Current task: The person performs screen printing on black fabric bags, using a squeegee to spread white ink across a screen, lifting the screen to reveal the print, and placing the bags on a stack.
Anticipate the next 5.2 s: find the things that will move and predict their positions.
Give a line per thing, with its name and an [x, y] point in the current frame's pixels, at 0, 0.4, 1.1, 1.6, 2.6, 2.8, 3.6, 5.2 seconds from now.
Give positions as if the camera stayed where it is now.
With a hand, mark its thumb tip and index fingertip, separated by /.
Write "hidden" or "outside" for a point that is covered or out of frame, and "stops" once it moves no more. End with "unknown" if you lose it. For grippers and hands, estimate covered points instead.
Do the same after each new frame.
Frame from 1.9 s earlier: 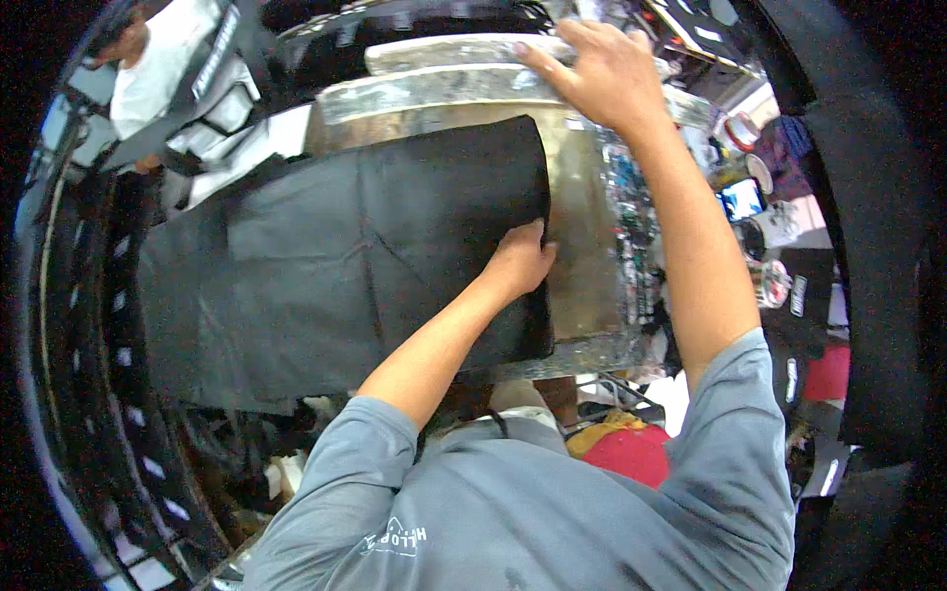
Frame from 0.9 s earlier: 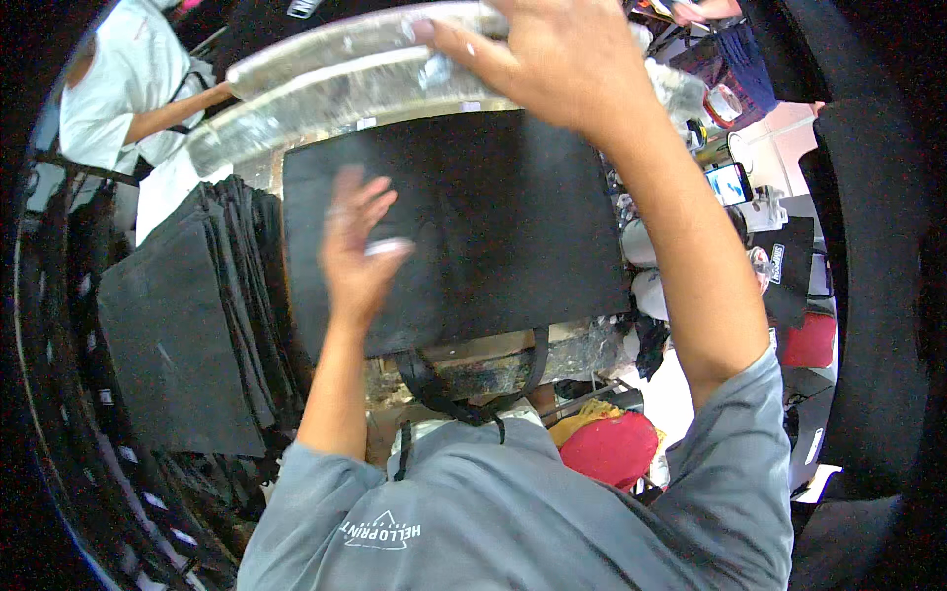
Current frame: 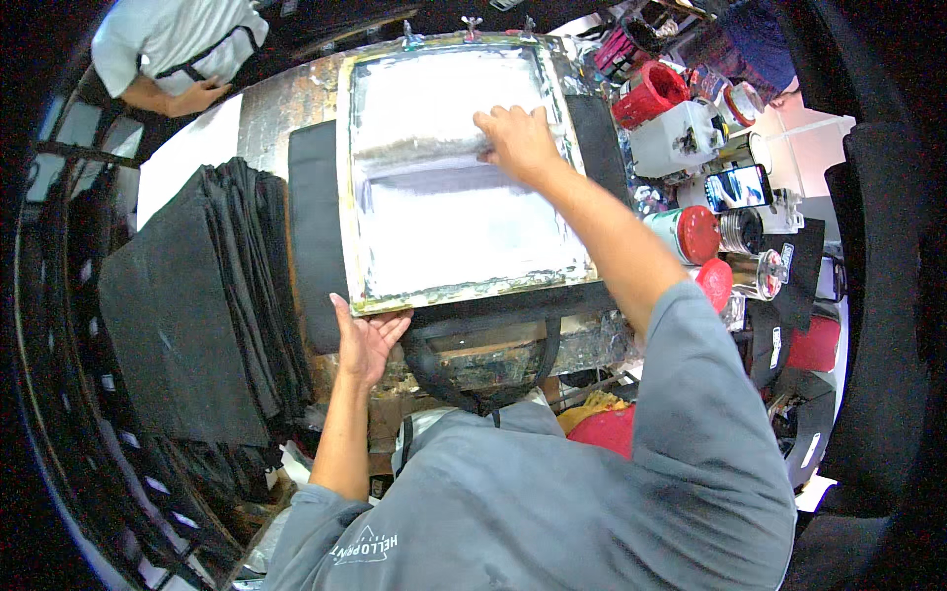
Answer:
screen printing frame: [459, 170] [457, 169] [457, 169] [462, 169] [417, 65] [421, 64] [410, 74] [487, 19]
wooden squeegee: [451, 148] [449, 131] [464, 241] [471, 270] [415, 6] [428, 22] [406, 22] outside
black fabric bag: [473, 310] [473, 310] [473, 310] [473, 310] [262, 260] [197, 279] [127, 198] hidden
black fabric bag: [178, 318] [178, 318] [178, 318] [178, 318] hidden hidden [175, 350] [460, 218]
left hand: [336, 295]/[386, 300] [423, 142]/[391, 125] [437, 256]/[404, 239] [385, 309]/[346, 278] [88, 308]/[81, 311] [70, 328]/[54, 336] [225, 323]/[217, 322] [568, 240]/[552, 183]
right hand: [489, 157]/[485, 129] [495, 135]/[485, 119] [509, 233]/[501, 222] [485, 284]/[508, 246] [488, 11]/outside [515, 34]/[565, 0] [484, 23]/[553, 0] outside

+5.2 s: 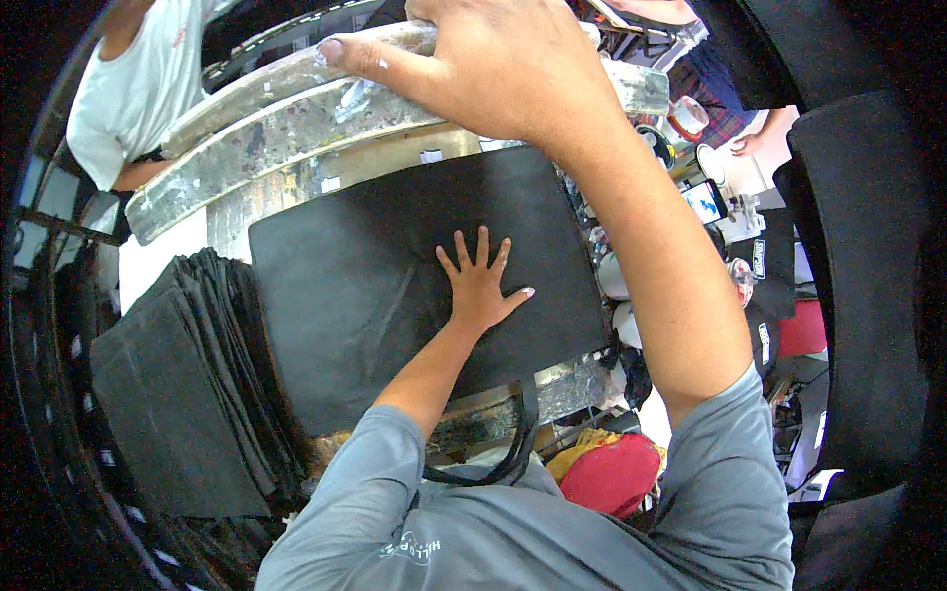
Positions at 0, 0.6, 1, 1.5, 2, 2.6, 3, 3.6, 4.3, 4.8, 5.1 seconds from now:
screen printing frame: [392, 118] [435, 226] [426, 244] [414, 239] [419, 243] [419, 243] [411, 227] [382, 135] [397, 117] [368, 112] [386, 106]
wooden squeegee: [370, 56] [401, 235] [420, 305] [402, 197] [417, 236] [435, 331] [427, 322] [342, 91] [352, 90] [331, 78] [347, 79]
black fabric bag: [422, 288] [445, 385] [445, 385] [445, 385] [445, 385] [445, 385] [445, 385] [422, 302] [188, 398] stops
black fabric bag: [170, 406] [170, 406] [170, 406] [170, 406] [170, 406] [170, 406] [170, 406] [170, 406] [190, 398] [202, 393] [228, 374]
left hand: [530, 293]/[507, 240] [219, 395]/[290, 309] [295, 386]/[354, 363] [347, 354]/[359, 380] [380, 256]/[350, 249] [371, 384]/[317, 352] [321, 360]/[281, 334] [286, 355]/[272, 359] [220, 427]/[214, 425] [278, 393]/[259, 383] [353, 373]/[338, 362]
right hand: [347, 40]/[449, 38] [415, 236]/[440, 177] [470, 311]/[453, 276] [447, 206]/[430, 178] [449, 233]/[437, 220] [465, 325]/[454, 302] [451, 316]/[463, 280] [350, 57]/[454, 73] [412, 89]/[467, 46] [398, 65]/[464, 20] [391, 78]/[462, 39]

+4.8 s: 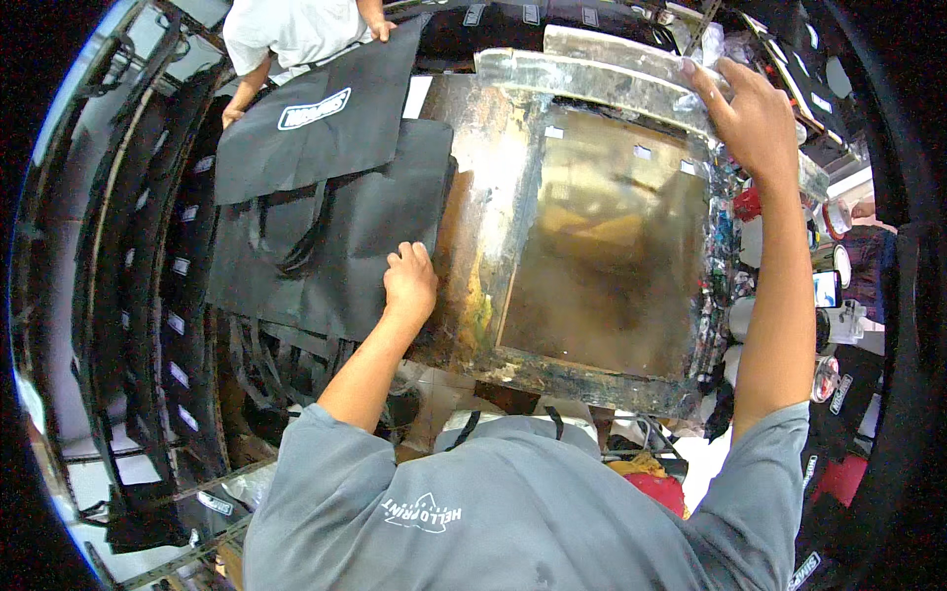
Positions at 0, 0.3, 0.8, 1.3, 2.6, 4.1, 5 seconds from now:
screen printing frame: [621, 92] [638, 94] [634, 129] [646, 114] [609, 211] [612, 208] [637, 100]
wooden squeegee: [636, 55] [649, 62] [663, 98] [681, 72] [613, 181] [594, 290] [640, 64]
black fabric bag: [340, 244] [391, 232] [523, 280] [593, 257] [575, 337] [575, 337] [591, 256]
left hand: [425, 273]/[412, 257] [521, 281]/[512, 267] [574, 313]/[563, 256] [641, 284]/[635, 224] [468, 268]/[511, 296] [519, 306]/[494, 261] [457, 234]/[442, 227]
right hand: [693, 75]/[726, 67] [687, 80]/[722, 78] [674, 102]/[714, 100] [687, 64]/[725, 88] [631, 204]/[638, 177] [610, 297]/[624, 281] [679, 59]/[725, 94]

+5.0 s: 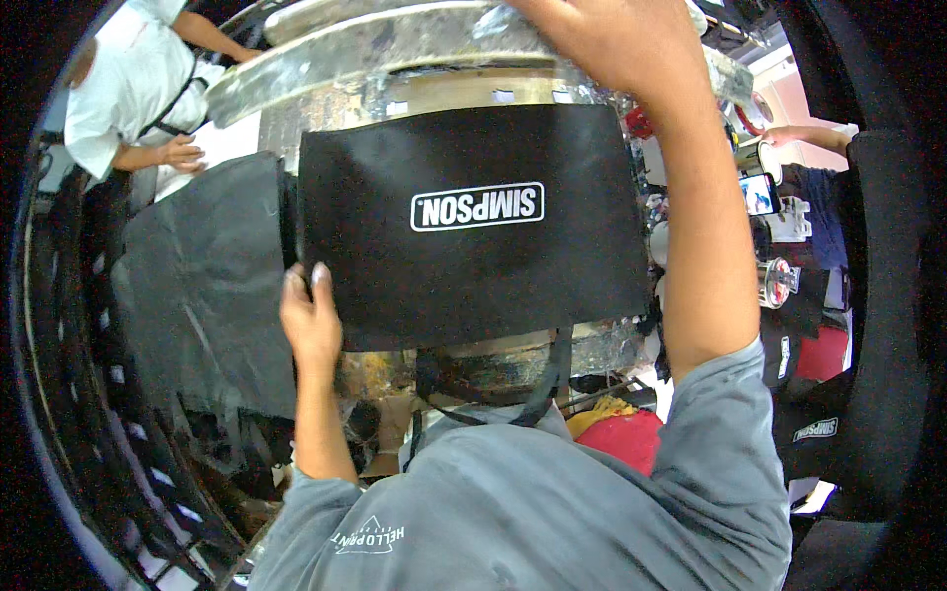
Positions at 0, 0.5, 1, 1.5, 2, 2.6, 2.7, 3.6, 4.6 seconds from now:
screen printing frame: [466, 44] [462, 54] [476, 137] [498, 133] [500, 130] [473, 136] [442, 126] [473, 34] [477, 30]
wooden squeegee: [429, 4] [463, 6] [488, 220] [509, 199] [508, 194] [481, 191] [450, 165] outside outside
black fabric bag: [473, 229] [242, 282] [242, 282] hidden hidden hidden hidden hidden hidden
black fabric bag: [204, 288] [204, 288] [204, 288] [204, 288] [204, 288] [204, 288] [204, 288] [355, 285] [480, 225]
left hand: [314, 270]/[302, 265] [91, 305]/[70, 312] [528, 278]/[521, 257] [509, 318]/[510, 313] [506, 324]/[509, 320] [459, 290]/[464, 287] [398, 278]/[406, 277] [519, 257]/[496, 238] [536, 238]/[518, 174]
right hand: outside/[571, 1] [525, 18]/outside [501, 236]/[543, 187] [494, 246]/[533, 205] [508, 223]/[532, 209] [498, 228]/[548, 175] [518, 168]/[567, 121] outside outside

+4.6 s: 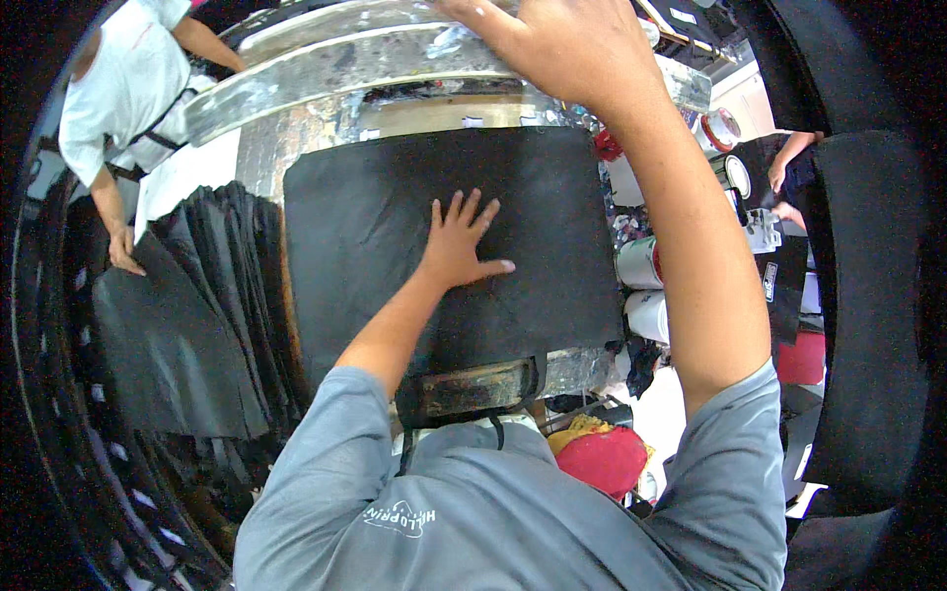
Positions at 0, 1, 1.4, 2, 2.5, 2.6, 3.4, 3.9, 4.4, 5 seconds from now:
screen printing frame: [444, 66] [448, 201] [448, 201] [448, 201] [451, 200] [449, 205] [446, 78] [443, 87] [418, 71] [417, 84]
wooden squeegee: [422, 15] [443, 179] [444, 165] [449, 258] [456, 296] [453, 297] [440, 168] [430, 40] [413, 24] [411, 43]
black fabric bag: [451, 251] [455, 348] [455, 348] [455, 348] [455, 348] [455, 348] [400, 266] [207, 352] stops
black fabric bag: [166, 340] [166, 340] [166, 340] [166, 340] [166, 340] [166, 340] [166, 340] hidden hidden [167, 317]
left hand: [506, 264]/[488, 201] [326, 322]/[379, 322] [407, 180]/[375, 166] [414, 277]/[390, 261] [379, 333]/[345, 308] [374, 332]/[341, 310] [221, 280]/[214, 275] [123, 325]/[112, 318] [290, 344]/[264, 331] [230, 312]/[229, 311]
right hand: outside/[520, 19] [473, 190]/[471, 161] [479, 172]/[469, 154] [490, 254]/[481, 245] [473, 301]/[479, 277] [469, 302]/[481, 274] [434, 12]/[520, 33] [475, 56]/[532, 33] [489, 28]/[538, 7] [474, 51]/[529, 28]

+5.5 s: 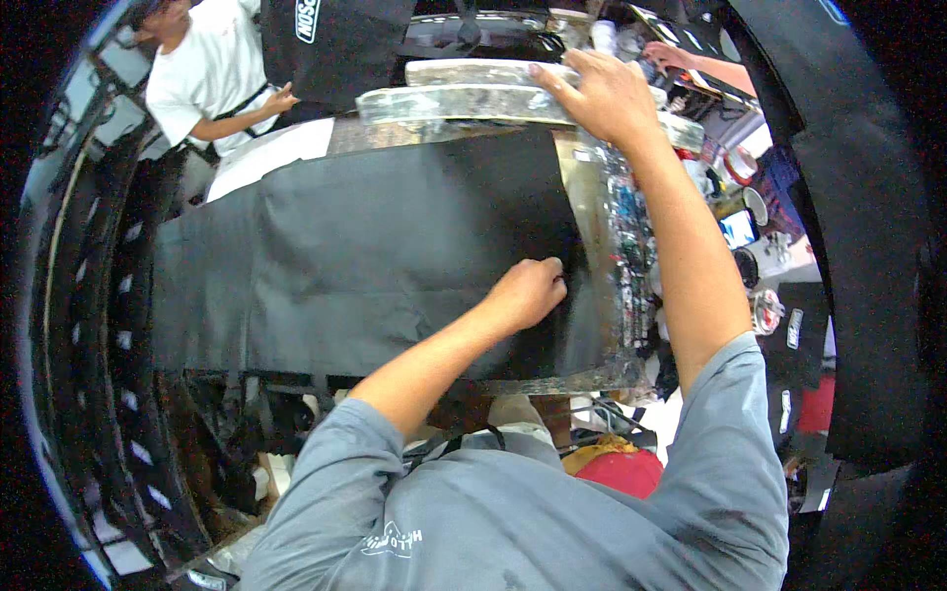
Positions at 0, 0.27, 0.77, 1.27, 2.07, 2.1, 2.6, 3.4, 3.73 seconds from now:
screen printing frame: [525, 108] [526, 118] [522, 92] [526, 109] [527, 114] [527, 112] [535, 103] [513, 203] [511, 209]
wooden squeegee: [525, 74] [528, 78] [523, 50] [528, 68] [529, 73] [529, 72] [539, 61] [505, 249] [504, 197]
black fabric bag: [422, 259] [477, 272] [504, 253] [505, 253] [506, 253] [506, 254] [509, 259] [509, 322] [509, 322]
left hand: [556, 285]/[544, 278] [515, 300]/[494, 251] [543, 292]/[524, 240] unknown
right hand: [533, 77]/[571, 68] [529, 81]/[570, 71] [533, 40]/[583, 57] [531, 72]/[574, 70] [530, 75]/[572, 70] [530, 74]/[571, 69] [533, 49]/[576, 61] [542, 258]/[539, 223] [528, 213]/[528, 186]

